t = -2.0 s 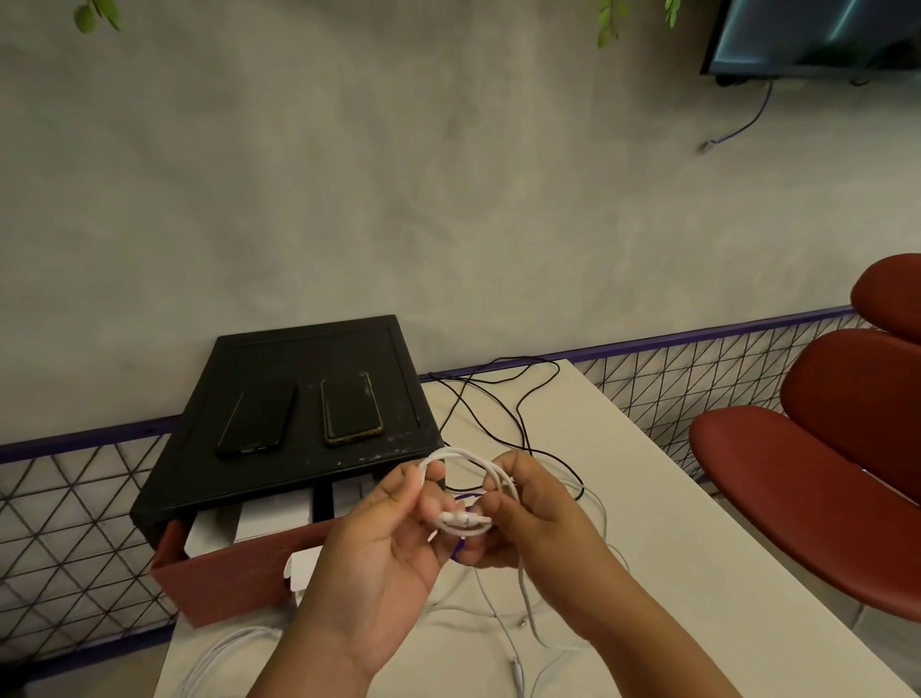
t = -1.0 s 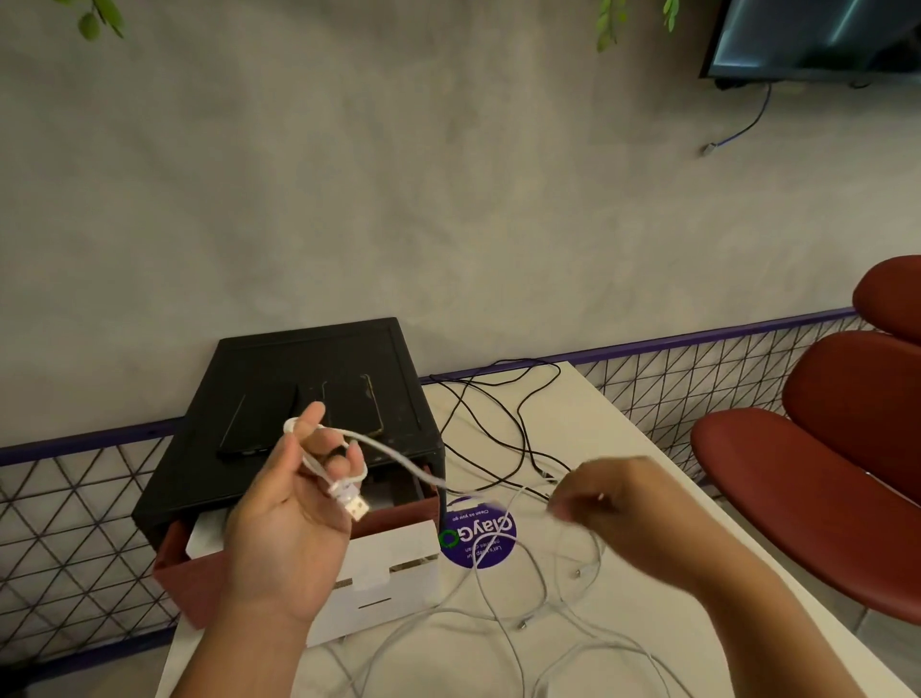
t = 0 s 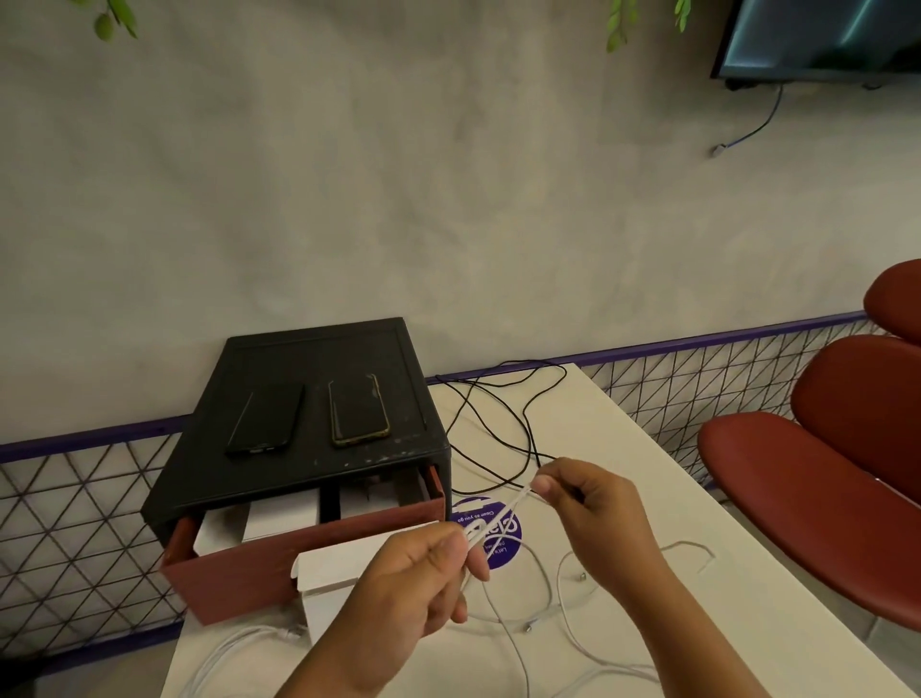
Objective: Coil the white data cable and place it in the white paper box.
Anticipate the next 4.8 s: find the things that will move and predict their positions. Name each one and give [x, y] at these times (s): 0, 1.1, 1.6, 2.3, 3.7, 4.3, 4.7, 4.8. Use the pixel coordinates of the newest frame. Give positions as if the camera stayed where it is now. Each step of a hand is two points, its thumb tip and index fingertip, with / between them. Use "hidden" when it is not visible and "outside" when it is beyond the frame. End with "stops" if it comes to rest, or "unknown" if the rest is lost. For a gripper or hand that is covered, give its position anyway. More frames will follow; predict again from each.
white data cable: [478, 531] [394, 498] [381, 479] [448, 520] [392, 494] [466, 555] [398, 510] [370, 496]
left hand: [472, 516]/[483, 567] [363, 448]/[397, 417] [411, 480]/[433, 452] [436, 500]/[441, 557] [405, 490]/[413, 444] [430, 518]/[453, 570] [358, 461]/[388, 485] [337, 458]/[377, 460]
right hand: [528, 476]/[526, 485] [458, 571]/[423, 560] [426, 614]/[420, 612] [447, 525]/[426, 478] [412, 652]/[479, 660] [501, 507]/[492, 526] [540, 476]/[570, 534] [518, 482]/[545, 532]

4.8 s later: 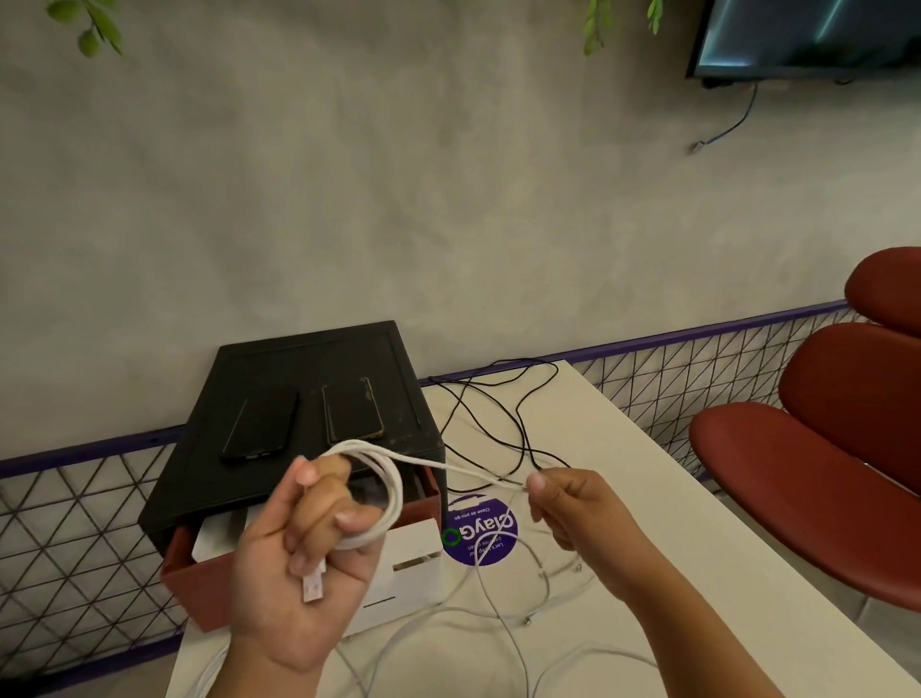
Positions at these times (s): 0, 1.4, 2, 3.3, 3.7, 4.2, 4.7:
white data cable: [366, 492] [463, 535] [409, 514] [460, 547] [458, 546] [383, 501] [411, 514]
left hand: [332, 456]/[371, 456] [443, 503]/[442, 564] [376, 465]/[385, 498] [443, 511]/[452, 561] [429, 493]/[446, 542] [331, 460]/[350, 505] [365, 464]/[377, 512]
right hand: [509, 474]/[537, 521] [472, 485]/[434, 516] [472, 473]/[473, 502] [461, 483]/[446, 519] [456, 471]/[457, 521] [503, 496]/[509, 507] [532, 456]/[525, 471]

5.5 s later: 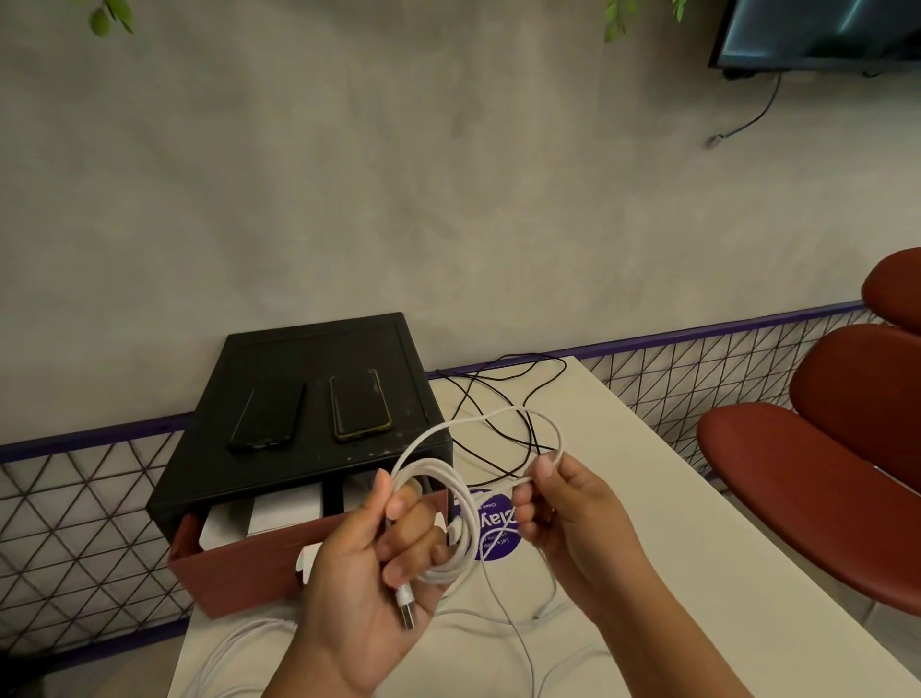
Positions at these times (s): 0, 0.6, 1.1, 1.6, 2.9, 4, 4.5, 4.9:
white data cable: [436, 518] [469, 531] [461, 519] [366, 438] [476, 258] [448, 263] [447, 248] [478, 278]
left hand: [378, 461]/[424, 473] [440, 490]/[457, 541] [439, 483]/[473, 523] [315, 404]/[340, 441] [422, 228]/[459, 259] [415, 197]/[434, 232] [423, 215]/[460, 256] [454, 224]/[501, 250]
right hand: [531, 458]/[524, 481] [479, 492]/[446, 513] [436, 586]/[430, 564] [561, 510]/[527, 505] [552, 241]/[586, 178] [487, 359]/[484, 306] [510, 291]/[514, 252] [465, 201]/[470, 206]

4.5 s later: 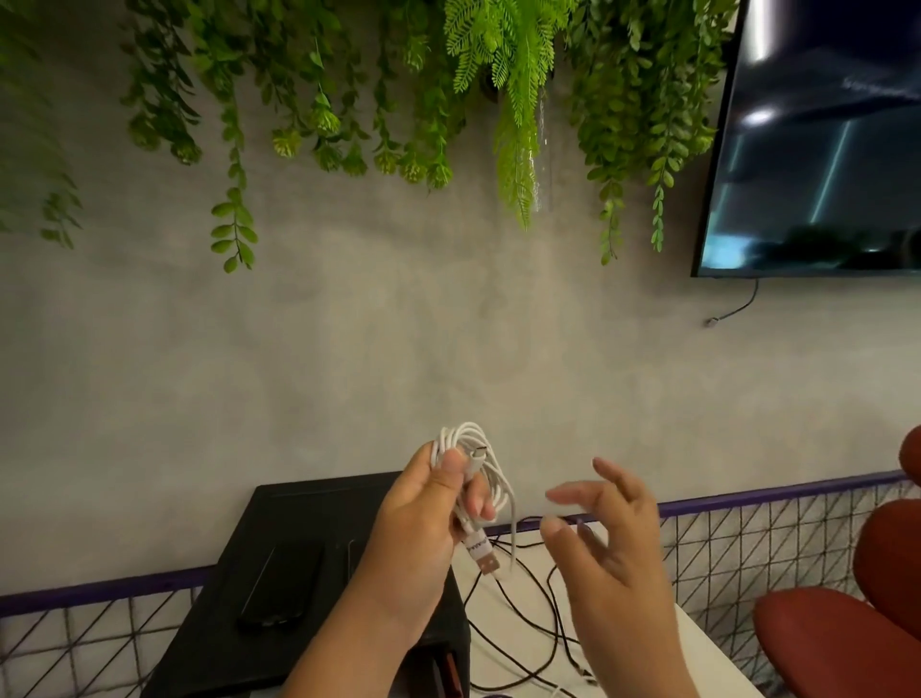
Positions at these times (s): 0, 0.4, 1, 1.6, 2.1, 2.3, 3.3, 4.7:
white data cable: [475, 472] [500, 505] [476, 507] [483, 515] [489, 530] [477, 540] [459, 581] outside
left hand: [457, 448]/[485, 475] [481, 459]/[519, 475] [451, 431]/[443, 498] [456, 463]/[459, 531] [492, 504]/[480, 530] [474, 513]/[477, 531] [423, 564]/[474, 560] outside
right hand: [526, 521]/[529, 482] [490, 438]/[494, 454] [513, 454]/[521, 466] [491, 505]/[473, 514] [483, 528]/[450, 534] [454, 561]/[442, 552] [478, 569]/[464, 548] outside

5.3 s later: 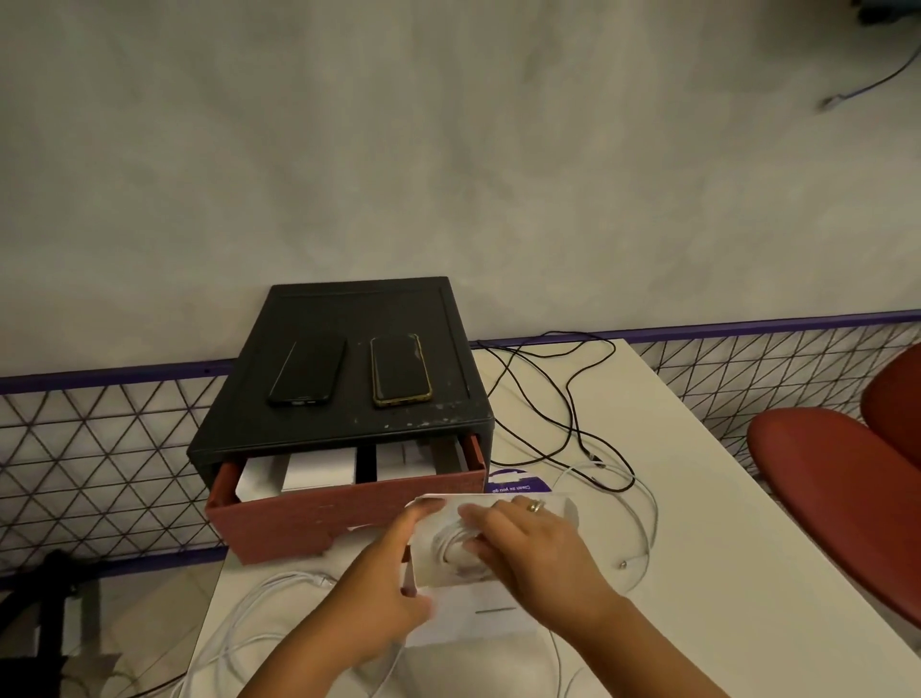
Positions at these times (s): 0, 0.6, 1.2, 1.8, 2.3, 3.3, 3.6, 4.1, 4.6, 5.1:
white data cable: [458, 548] [422, 589] [428, 580] hidden hidden hidden hidden hidden hidden hidden
white paper box: [472, 576] [484, 566] [466, 584] [462, 579] [456, 558] [460, 542] [465, 551] [476, 534] [499, 576] [611, 576]
left hand: [436, 597]/[452, 504] [432, 628]/[442, 510] [411, 625]/[414, 522] [405, 552]/[387, 502] [402, 513]/[379, 472] [421, 512]/[402, 483] [416, 504]/[407, 491] [413, 484]/[389, 458] [463, 496]/[496, 499] [563, 534]/[570, 505]
right hand: [468, 528]/[459, 509] [430, 603]/[401, 569] [519, 549]/[532, 497] [509, 544]/[519, 514] [480, 564]/[530, 467] [477, 539]/[518, 466] [500, 522]/[522, 484] [536, 554]/[524, 493] outside/[529, 567] [642, 618]/[630, 522]

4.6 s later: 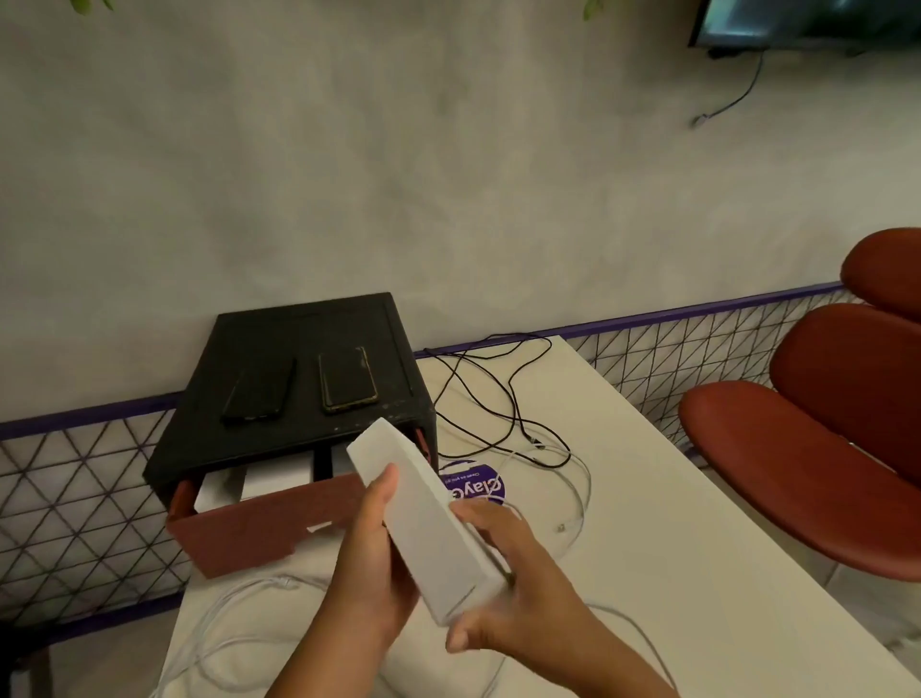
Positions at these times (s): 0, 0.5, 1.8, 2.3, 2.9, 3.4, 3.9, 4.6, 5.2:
white paper box: [427, 521] [528, 520] [597, 612] [597, 612] [597, 612] [597, 612] [597, 612] [586, 582] [575, 556]
red plastic drawer: [295, 511] [295, 511] [295, 511] [295, 511] [312, 532] [309, 592] [302, 658] [289, 637] [289, 637]
left hand: [395, 463]/[430, 469] [489, 491]/[495, 468] [453, 525]/[453, 522] [289, 498]/[318, 523] [266, 542]/[324, 543] [240, 634]/[315, 615] outside outside [563, 602]/[560, 605]
right hand: [428, 648]/[446, 505] [544, 539]/[544, 475] [549, 525]/[552, 489] [391, 427]/[394, 401] [387, 419]/[393, 404] [387, 418]/[396, 402] [387, 420]/[396, 403] [556, 606]/[602, 544] [572, 586]/[605, 520]

